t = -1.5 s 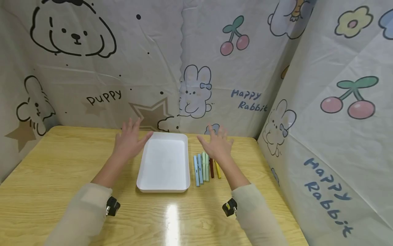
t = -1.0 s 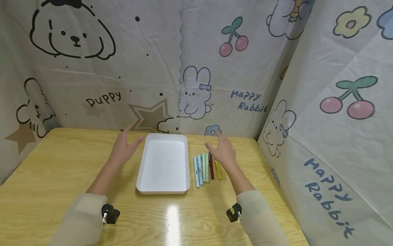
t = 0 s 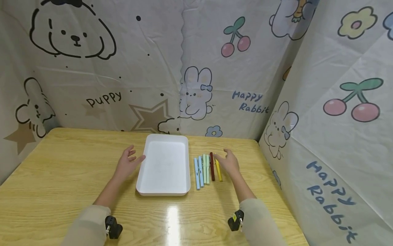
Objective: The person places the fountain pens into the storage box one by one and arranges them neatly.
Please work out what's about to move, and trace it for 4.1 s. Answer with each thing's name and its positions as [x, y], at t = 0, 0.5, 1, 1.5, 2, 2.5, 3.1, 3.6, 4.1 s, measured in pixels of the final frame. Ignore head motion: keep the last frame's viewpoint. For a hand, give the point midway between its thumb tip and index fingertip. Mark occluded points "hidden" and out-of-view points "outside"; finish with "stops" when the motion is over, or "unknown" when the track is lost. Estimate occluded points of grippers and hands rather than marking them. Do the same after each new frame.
left hand: [139, 149] [143, 153] [145, 156] stops
right hand: [219, 151] [220, 155] [218, 159] [217, 161] [216, 162] stops

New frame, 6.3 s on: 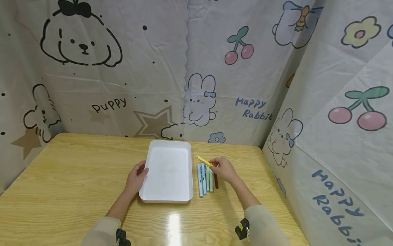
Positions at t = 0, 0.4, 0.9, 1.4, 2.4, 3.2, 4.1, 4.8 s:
yellow fountain pen: [209, 164] [204, 165] [200, 165] [196, 166] [192, 168] [183, 174] [173, 182] [170, 187]
right hand: [209, 164] [204, 165] [199, 165] [196, 165] [192, 167] [182, 173] [173, 181] [170, 185]

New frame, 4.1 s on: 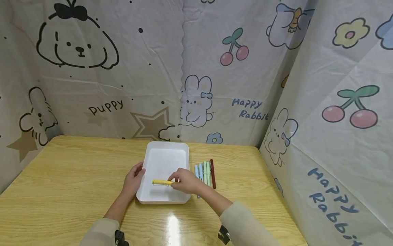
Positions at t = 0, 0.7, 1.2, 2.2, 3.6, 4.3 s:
yellow fountain pen: [170, 183] [167, 187] [165, 192] stops
right hand: [170, 181] [167, 186] [165, 190] [164, 191] [166, 192] [166, 187]

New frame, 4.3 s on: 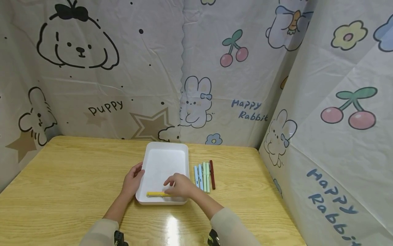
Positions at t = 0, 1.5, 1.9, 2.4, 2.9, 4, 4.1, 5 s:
right hand: [165, 187] [189, 168] [197, 166] [209, 166] [213, 169] [211, 171] [211, 171] [214, 172]

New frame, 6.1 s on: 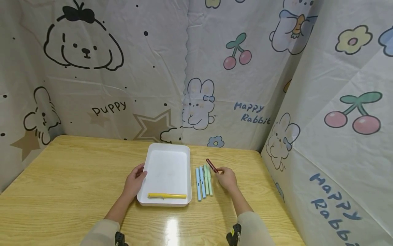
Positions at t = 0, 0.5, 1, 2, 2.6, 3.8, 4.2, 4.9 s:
dark red fountain pen: [216, 171] [213, 169] [206, 169] [194, 170] [189, 171] [178, 177] [175, 179] [173, 182]
right hand: [215, 170] [212, 168] [206, 170] [195, 170] [189, 171] [178, 178] [176, 179] [173, 181]

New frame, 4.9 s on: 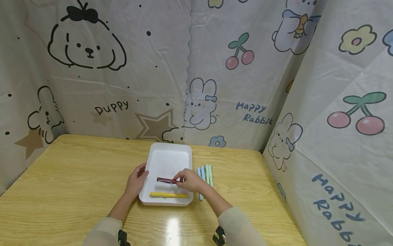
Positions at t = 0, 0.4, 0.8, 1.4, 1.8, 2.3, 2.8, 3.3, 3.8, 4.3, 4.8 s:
dark red fountain pen: [174, 182] [173, 181] [170, 183] [170, 186] [170, 186] [170, 187] stops
right hand: [175, 181] [173, 181] [171, 183] [170, 184] [170, 185] [171, 186] [169, 188] [169, 188] [169, 188] [169, 185] [175, 175]

